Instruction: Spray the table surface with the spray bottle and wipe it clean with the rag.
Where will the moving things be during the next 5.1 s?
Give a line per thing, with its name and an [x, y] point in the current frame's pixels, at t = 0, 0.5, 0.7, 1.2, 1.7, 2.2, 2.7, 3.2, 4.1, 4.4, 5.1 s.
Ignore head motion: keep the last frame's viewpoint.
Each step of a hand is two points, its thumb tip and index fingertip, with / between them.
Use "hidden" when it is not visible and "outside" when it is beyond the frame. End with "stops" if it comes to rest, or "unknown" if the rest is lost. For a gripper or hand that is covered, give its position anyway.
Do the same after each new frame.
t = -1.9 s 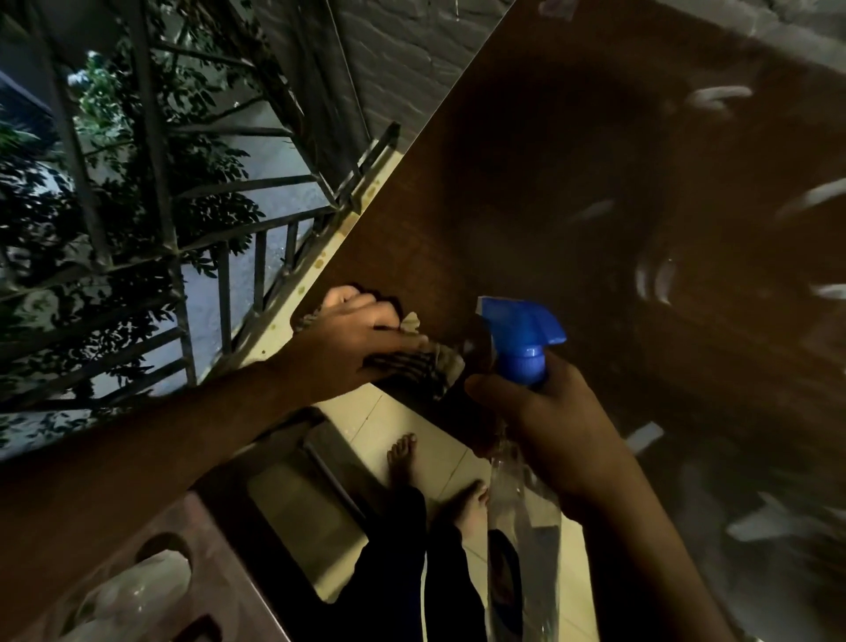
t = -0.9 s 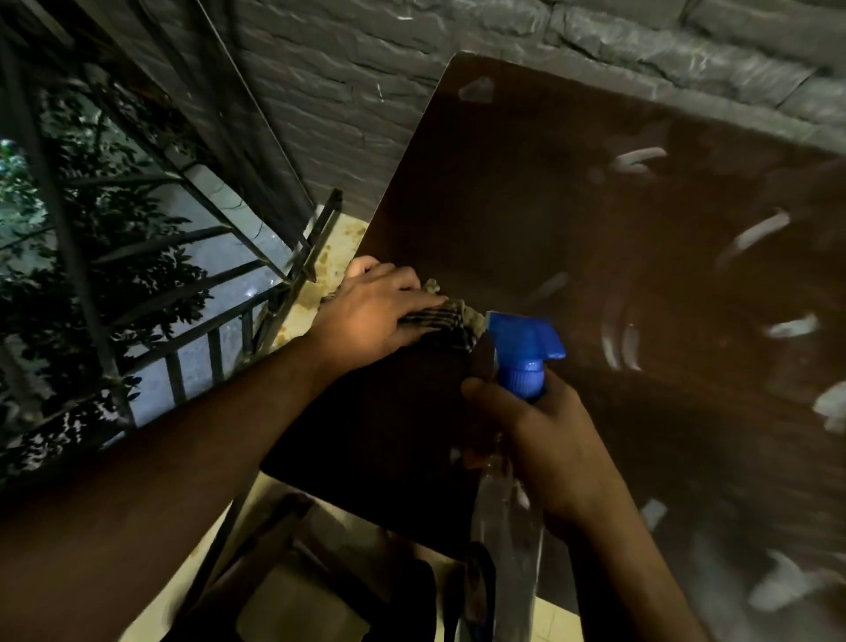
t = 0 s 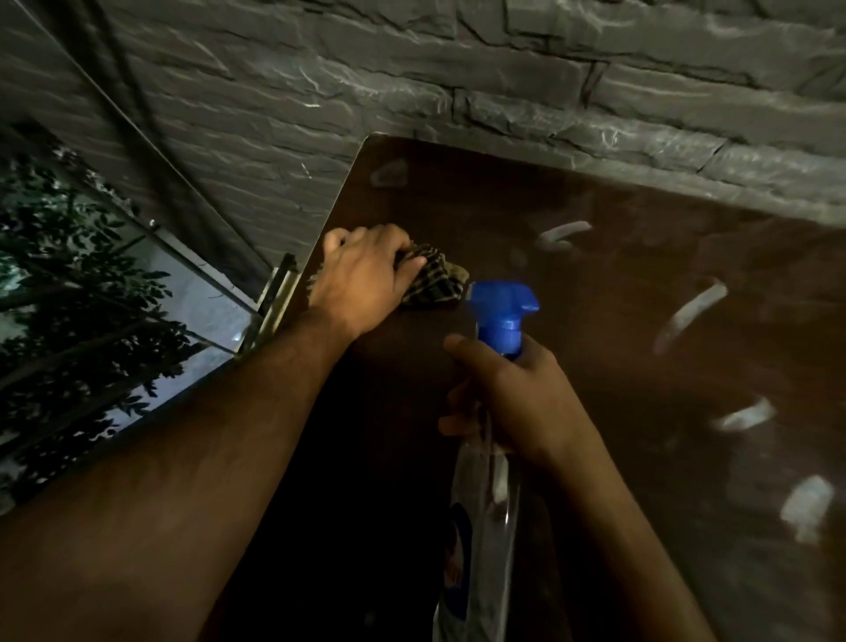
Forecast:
dark checkered rag: [420, 274] [455, 188] [473, 164] [482, 156] [478, 152] [494, 186] [485, 187] [501, 213] [516, 188] [509, 270] [496, 219]
clear spray bottle with blue nozzle: [486, 466] [517, 351] [538, 308] [558, 298] [572, 349] [588, 343] [601, 280] [582, 284] [579, 415] [573, 419] [581, 456]
left hand: [420, 254]/[406, 250] [457, 172]/[438, 173] [471, 143]/[451, 146] [482, 129]/[451, 140] [485, 148]/[457, 138] [503, 181]/[478, 181] [490, 180]/[464, 187] [509, 201]/[494, 197] [516, 189]/[491, 189] [511, 258]/[497, 247] [498, 214]/[477, 212]
right hand: [446, 335]/[458, 342] [487, 242]/[493, 254] [506, 208]/[510, 224] [525, 197]/[531, 218] [531, 257]/[532, 273] [549, 271]/[555, 278] [538, 265]/[550, 260] [524, 273]/[537, 264] [535, 321]/[542, 334] [536, 327]/[541, 330] [540, 346]/[548, 343]

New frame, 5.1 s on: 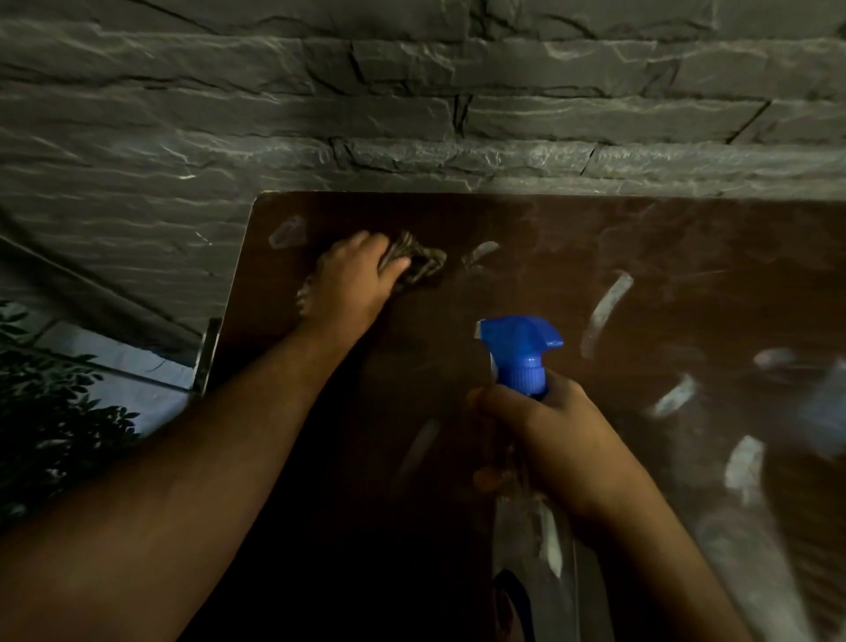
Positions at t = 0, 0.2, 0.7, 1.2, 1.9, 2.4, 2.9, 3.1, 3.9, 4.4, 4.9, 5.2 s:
dark checkered rag: [406, 257] [431, 265] [415, 257] [377, 295] [404, 286] [389, 338] [369, 439] [402, 369] [428, 432] [399, 448] [362, 582] outside
clear spray bottle with blue nozzle: [529, 506] [518, 511] [526, 538] [565, 574] outside outside outside outside outside outside outside outside
left hand: [406, 253]/[386, 253] [431, 264]/[414, 262] [421, 261]/[400, 260] [379, 295]/[359, 293] [410, 291]/[386, 289] [391, 341]/[369, 342] [374, 442]/[354, 432] [408, 374]/[387, 371] [434, 449]/[411, 431] [406, 452]/[382, 441] [364, 593]/[340, 568] outside
right hand: [465, 399]/[475, 389] [457, 404]/[462, 393] [460, 429]/[467, 417] [490, 459]/[494, 448] [500, 531]/[503, 507] [489, 561]/[491, 538] [458, 610]/[464, 575] [462, 636]/[469, 602] outside outside outside outside

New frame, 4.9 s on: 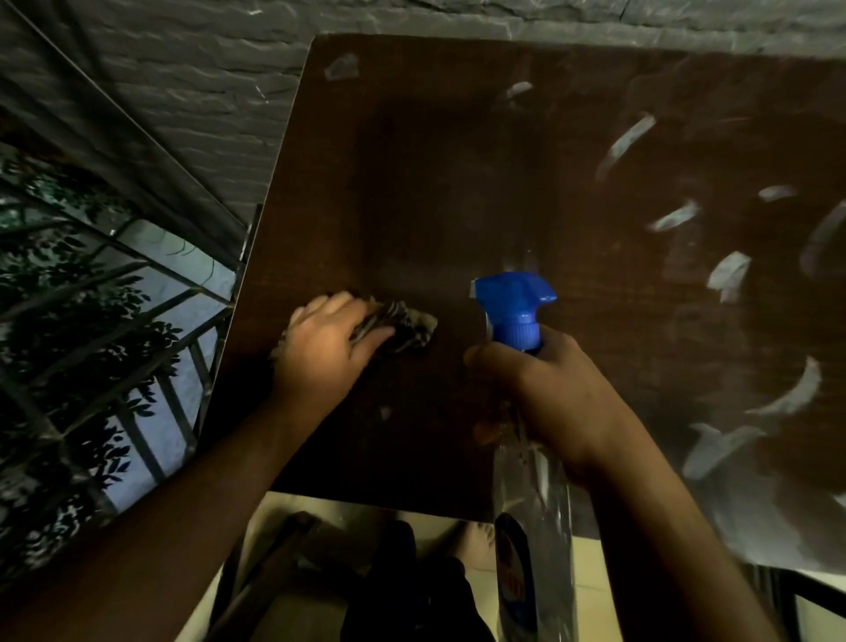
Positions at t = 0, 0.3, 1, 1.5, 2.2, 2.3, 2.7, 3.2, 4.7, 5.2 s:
dark checkered rag: [390, 322] [422, 382] [431, 466] [415, 384] [423, 339] [436, 297] [464, 213] [481, 126] [520, 31] [551, 41]
clear spray bottle with blue nozzle: [529, 461] [511, 484] [510, 504] [524, 490] [545, 482] [545, 469] [555, 400] [575, 303] [600, 152] [603, 152]
left hand: [392, 321]/[373, 316] [420, 388]/[400, 374] [418, 475]/[403, 456] [416, 391]/[392, 380] [427, 334]/[403, 328] [441, 300]/[415, 293] [468, 211]/[444, 210] [486, 118]/[464, 117] [525, 28]/[501, 37] [552, 41]/[532, 45]
right hand: [464, 357]/[469, 349] [445, 369]/[453, 363] [449, 376]/[456, 370] [464, 363]/[475, 360] [489, 358]/[495, 354] [489, 352]/[492, 347] [505, 292]/[508, 288] [531, 208]/[532, 211] [567, 76]/[571, 89] [566, 92]/[569, 103]

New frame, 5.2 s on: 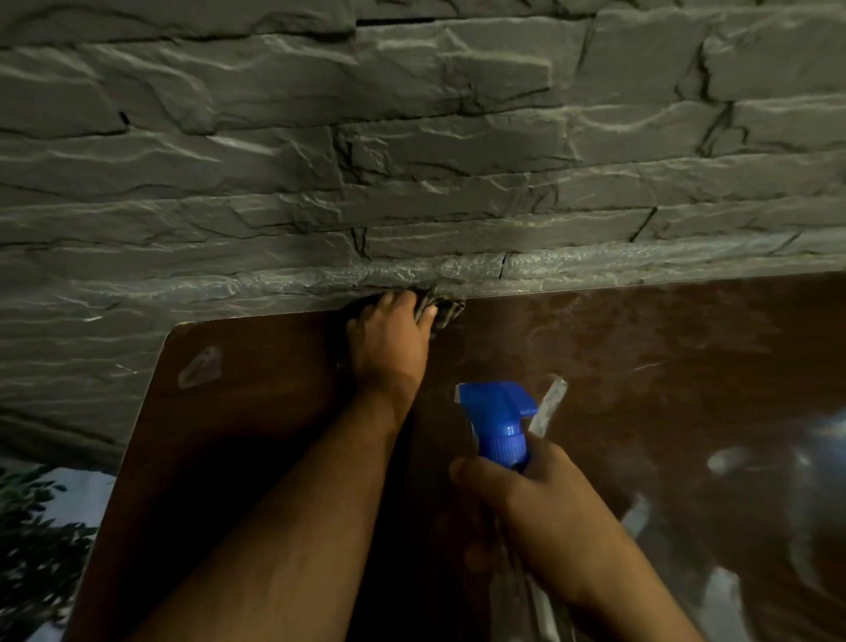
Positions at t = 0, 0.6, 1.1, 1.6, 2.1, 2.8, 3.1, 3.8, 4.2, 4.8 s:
dark checkered rag: [434, 308] [445, 328] [446, 357] [431, 315] [436, 323] [455, 402] [427, 352] [465, 448] [428, 417] [440, 450]
clear spray bottle with blue nozzle: [516, 567] [525, 581] [540, 585] [527, 607] [542, 639] outside outside outside outside outside
left hand: [434, 313]/[416, 310] [437, 330]/[421, 323] [446, 351]/[434, 339] [430, 314]/[414, 313] [435, 321]/[417, 319] [443, 401]/[427, 398] [424, 352]/[402, 351] [453, 454]/[432, 444] [435, 421]/[414, 417] [448, 464]/[426, 462]
right hand: [449, 470]/[458, 466] [450, 483]/[465, 471] [472, 484]/[483, 473] [469, 499]/[484, 502] [474, 521]/[488, 525] [469, 597]/[484, 593] [494, 613]/[507, 602] outside outside outside

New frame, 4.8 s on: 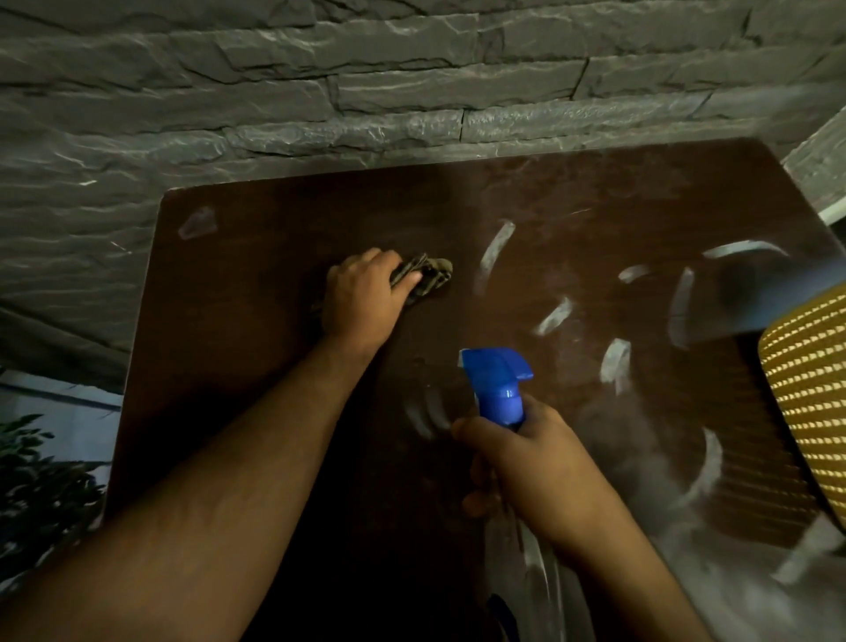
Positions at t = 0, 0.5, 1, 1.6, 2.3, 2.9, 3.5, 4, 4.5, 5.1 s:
dark checkered rag: [412, 271] [420, 288] [377, 305] [386, 305] [430, 371] [397, 367] [458, 426] [447, 434] [433, 561] outside
clear spray bottle with blue nozzle: [513, 527] [528, 566] [571, 623] outside outside outside outside outside outside outside
left hand: [419, 280]/[402, 284] [418, 287]/[402, 293] [384, 307]/[365, 315] [395, 310]/[376, 315] [431, 370]/[414, 363] [398, 368]/[375, 374] [459, 428]/[437, 423] [448, 439]/[425, 439] [437, 573]/[412, 549] outside
right hand: [452, 430]/[462, 428] [457, 472]/[464, 462] [491, 517]/[501, 510] [493, 539]/[498, 521] [487, 564]/[490, 548] [556, 605]/[558, 588] outside outside outside outside

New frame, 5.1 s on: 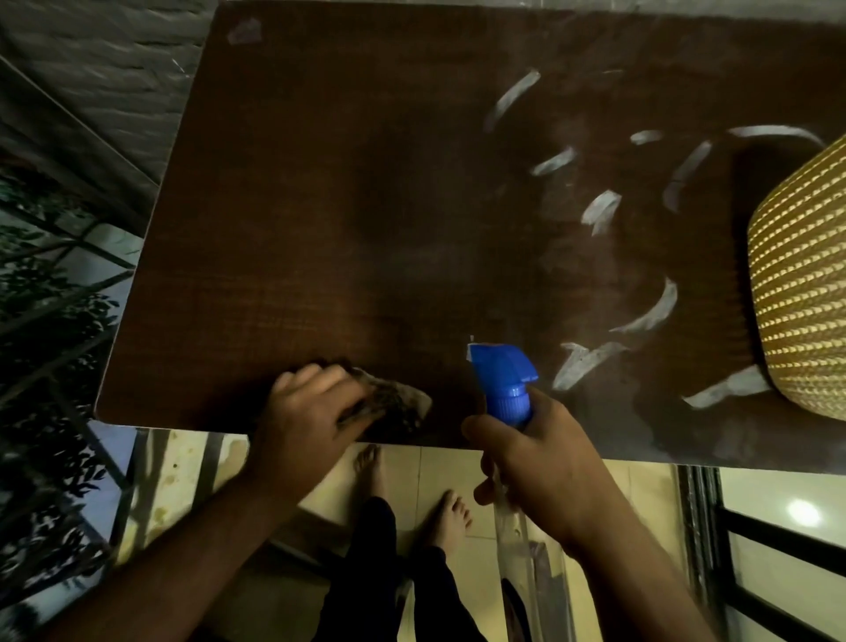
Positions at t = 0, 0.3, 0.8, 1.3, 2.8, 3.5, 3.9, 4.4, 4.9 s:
dark checkered rag: [377, 397] [428, 283] [444, 399] [427, 426] [484, 40] [493, 6] [491, 22] [482, 85] [472, 197]
clear spray bottle with blue nozzle: [524, 516] [528, 528] [524, 520] [523, 490] [491, 196] [482, 116] [483, 144] [540, 176] [563, 213]
left hand: [374, 409]/[366, 400] [437, 283]/[418, 281] [441, 422]/[443, 398] [417, 415]/[426, 398] [485, 29]/[471, 27] outside [487, 16]/[473, 18] [477, 79]/[461, 82] [466, 207]/[453, 206]
right hand: [467, 423]/[475, 410] [475, 430]/[485, 412] [470, 416]/[475, 406] [462, 389]/[470, 379] [460, 141]/[467, 146] [458, 61]/[469, 84] [456, 84]/[465, 104] [494, 96]/[508, 109] [527, 103]/[543, 102]

